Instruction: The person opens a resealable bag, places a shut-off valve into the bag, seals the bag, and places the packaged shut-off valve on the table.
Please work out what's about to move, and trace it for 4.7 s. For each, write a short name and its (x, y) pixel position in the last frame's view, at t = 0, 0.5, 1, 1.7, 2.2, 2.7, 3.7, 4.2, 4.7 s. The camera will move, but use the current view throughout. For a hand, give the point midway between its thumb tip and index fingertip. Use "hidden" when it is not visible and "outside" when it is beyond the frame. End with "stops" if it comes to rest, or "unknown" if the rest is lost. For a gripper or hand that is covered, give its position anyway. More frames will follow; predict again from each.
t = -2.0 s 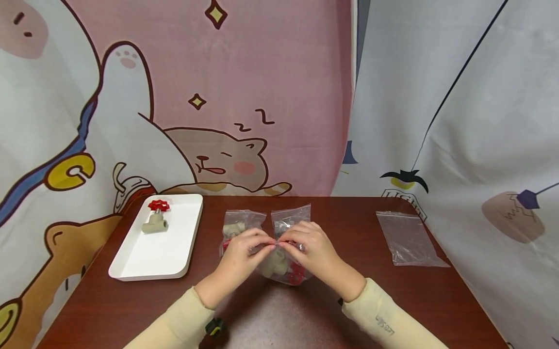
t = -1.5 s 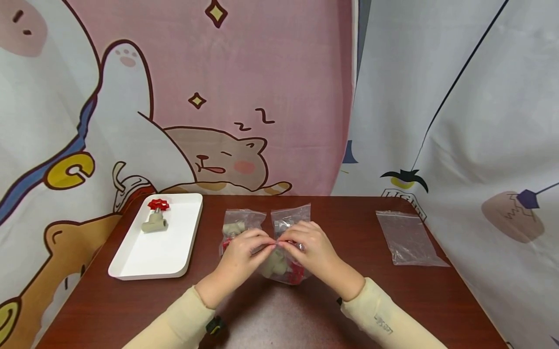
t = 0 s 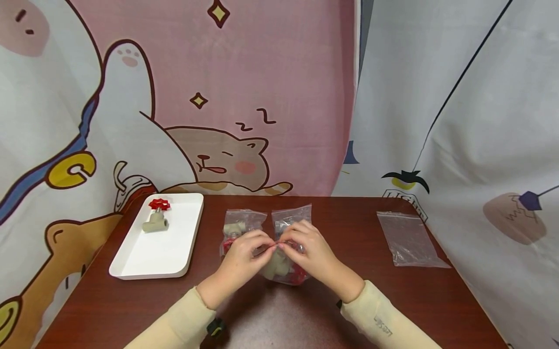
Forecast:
clear resealable bag containing a red-handled valve: (285, 266) (286, 266) (288, 266) (289, 265) (290, 264) (291, 263) (294, 262) (296, 260) (299, 261)
left hand: (282, 249) (280, 252) (283, 253) (279, 257) (275, 258) (270, 258) (268, 258) (271, 256) (274, 254)
right hand: (285, 246) (287, 246) (290, 247) (296, 246) (300, 244) (302, 241) (316, 238) (322, 236) (326, 236)

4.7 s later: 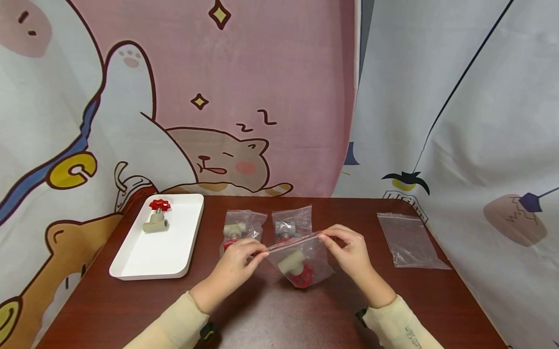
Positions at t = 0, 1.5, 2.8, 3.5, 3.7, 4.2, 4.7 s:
clear resealable bag containing a red-handled valve: (299, 262) (335, 242) (338, 231) stops
left hand: (275, 255) (137, 242) (115, 260) stops
right hand: (326, 237) (353, 218) (351, 195) (348, 198) (348, 198) (347, 217) (356, 226)

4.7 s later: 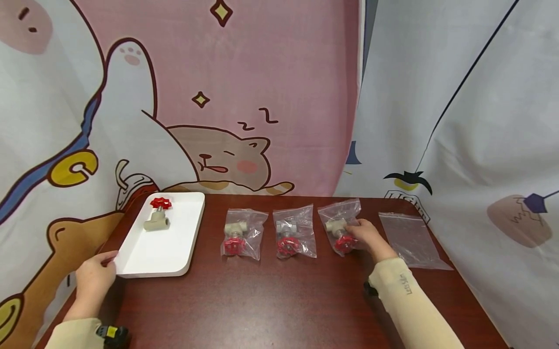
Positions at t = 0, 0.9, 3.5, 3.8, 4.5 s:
empty clear resealable bag: (412, 241) (412, 241) (408, 241) (406, 238) (403, 229)
right hand: (357, 226) (348, 227) (437, 254) unknown

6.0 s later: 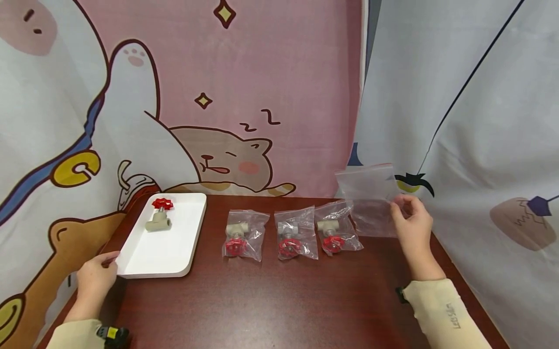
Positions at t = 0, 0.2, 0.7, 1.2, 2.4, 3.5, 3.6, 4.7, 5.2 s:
empty clear resealable bag: (370, 201) (362, 201) (345, 199) (330, 205) (303, 219) (288, 229) (286, 230) (283, 244) (283, 247)
left hand: (118, 259) (118, 259) (118, 259) (118, 259) (118, 260) (222, 219) (230, 219) (260, 240) (262, 248)
right hand: (403, 202) (395, 200) (381, 198) (365, 204) (339, 216) (323, 225) (321, 226) (310, 236) (307, 235)

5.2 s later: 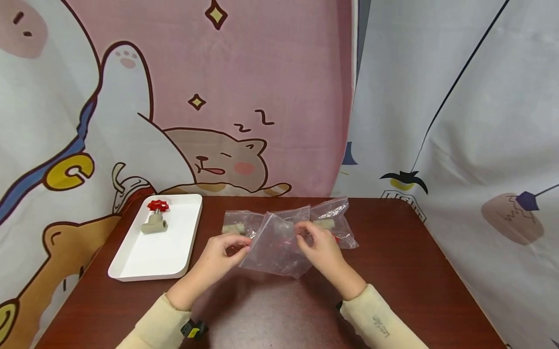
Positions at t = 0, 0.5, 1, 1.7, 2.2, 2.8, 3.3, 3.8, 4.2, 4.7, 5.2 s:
left hand: (257, 248) (261, 254) (266, 259) (256, 249) (251, 243) (246, 242) (243, 245) (257, 244) (264, 247) (266, 247) (258, 250)
right hand: (303, 234) (286, 246) (273, 251) (283, 255) (303, 230) (304, 239) (299, 241) (297, 242) (297, 243) (295, 248) (297, 248)

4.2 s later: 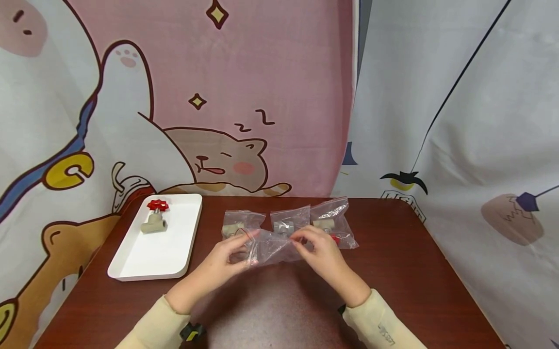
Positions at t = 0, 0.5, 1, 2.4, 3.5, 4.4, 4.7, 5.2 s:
beige shut-off valve with red handwheel: (155, 218) (155, 218) (155, 218) (156, 216) (162, 222) (171, 226) (171, 226) hidden
left hand: (265, 247) (266, 247) (258, 250) (167, 221) (159, 223) (167, 228) (167, 228) unknown
right hand: (297, 243) (295, 248) (297, 248) (305, 249) stops

